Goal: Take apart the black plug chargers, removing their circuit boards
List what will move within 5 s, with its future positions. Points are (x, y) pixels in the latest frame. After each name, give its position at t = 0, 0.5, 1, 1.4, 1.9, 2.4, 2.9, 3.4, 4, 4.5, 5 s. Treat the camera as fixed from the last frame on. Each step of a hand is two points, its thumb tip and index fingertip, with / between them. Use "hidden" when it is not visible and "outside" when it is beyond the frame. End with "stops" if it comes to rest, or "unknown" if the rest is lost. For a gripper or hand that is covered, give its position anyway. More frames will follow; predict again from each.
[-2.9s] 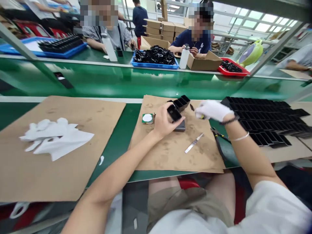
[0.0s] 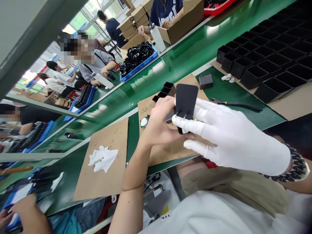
black charger shell: (175, 118) (195, 131) (204, 121) (201, 120) (210, 131) (204, 132) (205, 132) (205, 131) (205, 126) (208, 106) (178, 95)
green circuit board with plug cap: (184, 117) (195, 127) (207, 116) (208, 117) (216, 127) (210, 129) hidden hidden hidden hidden hidden
left hand: (196, 139)/(190, 102) (198, 165)/(213, 127) (214, 127)/(207, 112) (207, 125)/(205, 113) (188, 116)/(190, 109) (202, 122)/(209, 125) (204, 123)/(211, 126) (203, 124)/(213, 126) (186, 115)/(192, 112) (190, 118)/(196, 115) (211, 135)/(217, 132)
right hand: (186, 138)/(170, 125) (208, 115)/(202, 104) (207, 121)/(212, 120) (202, 124)/(203, 121) (220, 136)/(213, 128) (211, 138)/(209, 127) (212, 139)/(205, 126) (211, 136)/(204, 130) (212, 128)/(212, 119) (216, 109)/(207, 108) unknown

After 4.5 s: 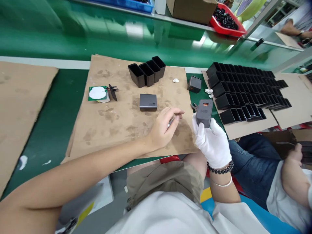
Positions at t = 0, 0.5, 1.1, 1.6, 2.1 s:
black charger shell: (204, 112) (184, 85) (147, 33) stops
green circuit board with plug cap: (99, 94) (99, 94) (98, 93) (140, 99) (177, 104)
left hand: (178, 116)/(184, 115) (189, 140)/(192, 138) (191, 146)/(189, 144) (156, 118)/(144, 118) (142, 109)/(143, 99)

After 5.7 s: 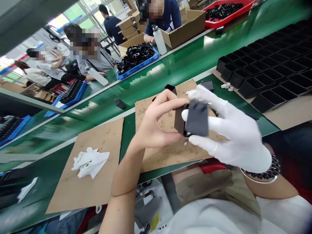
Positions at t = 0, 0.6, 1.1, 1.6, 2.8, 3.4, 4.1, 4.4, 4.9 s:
black charger shell: (180, 121) (188, 115) (210, 130) (219, 127) (209, 130) (204, 129) (209, 128) (207, 129) (206, 130)
green circuit board with plug cap: (195, 119) (197, 110) (214, 125) (230, 122) hidden hidden hidden hidden hidden
left hand: (198, 134)/(196, 106) (191, 117)/(194, 99) (200, 130)/(207, 127) (192, 123)/(197, 120) (209, 134)/(210, 127) (198, 116)/(201, 117) (201, 125)/(209, 119) (202, 124)/(206, 116) (195, 118)/(193, 112)
right hand: (186, 136)/(187, 119) (198, 118)/(197, 111) (214, 131)/(212, 128) (209, 137)/(208, 129) (213, 136)/(208, 130) (211, 131)/(206, 130) (203, 130)/(204, 127) (199, 131)/(202, 120) (202, 132)/(204, 124)

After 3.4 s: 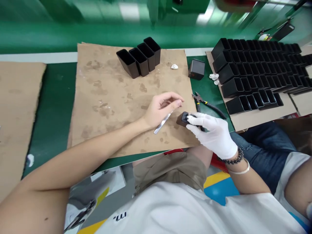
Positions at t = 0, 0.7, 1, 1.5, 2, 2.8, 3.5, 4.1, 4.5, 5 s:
black charger shell: (184, 120) (190, 121) (188, 121) (185, 121) (183, 120) (198, 117) (198, 112) (189, 111) (172, 103) (171, 98)
black and yellow cutting pliers: (203, 104) (203, 104) (203, 104) (203, 104) (203, 104) (203, 104) (203, 104) (203, 104) (203, 104) (201, 122)
left hand: (184, 103)/(184, 104) (182, 115)/(193, 110) (183, 114)/(190, 106) (177, 104)/(177, 96) (176, 105)/(172, 89) (177, 108)/(175, 91) (179, 108)/(180, 100) (190, 131)/(191, 100) (176, 110)/(174, 96) (175, 109)/(172, 92)
right hand: (190, 125)/(186, 123) (183, 122)/(185, 118) (179, 122)/(186, 109) (180, 122)/(185, 114) (183, 123)/(187, 118) (187, 118)/(192, 117) (205, 111)/(195, 106) (189, 114)/(207, 100) (202, 119)/(209, 98) (205, 135)/(190, 115)

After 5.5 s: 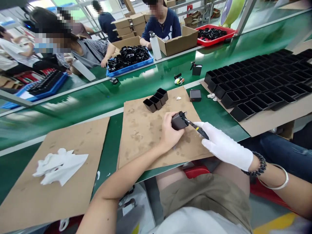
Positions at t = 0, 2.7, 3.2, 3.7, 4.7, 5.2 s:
black charger shell: (178, 122) (171, 127) (171, 127) (172, 128) (172, 130) (179, 150)
black and yellow cutting pliers: (196, 128) (185, 118) stops
circuit board with yellow transformer: (179, 81) (179, 81) (179, 81) (153, 91) (84, 117) (178, 120)
left hand: (180, 126)/(179, 114) (181, 132)/(172, 122) (180, 133)/(173, 122) (180, 131)/(176, 123) (180, 137)/(174, 122) (180, 153)/(183, 142)
right hand: (203, 139)/(191, 125) (143, 91)/(144, 85) (128, 95)/(130, 92) (114, 99)/(117, 94) (88, 119)/(95, 118) (172, 113)/(170, 116)

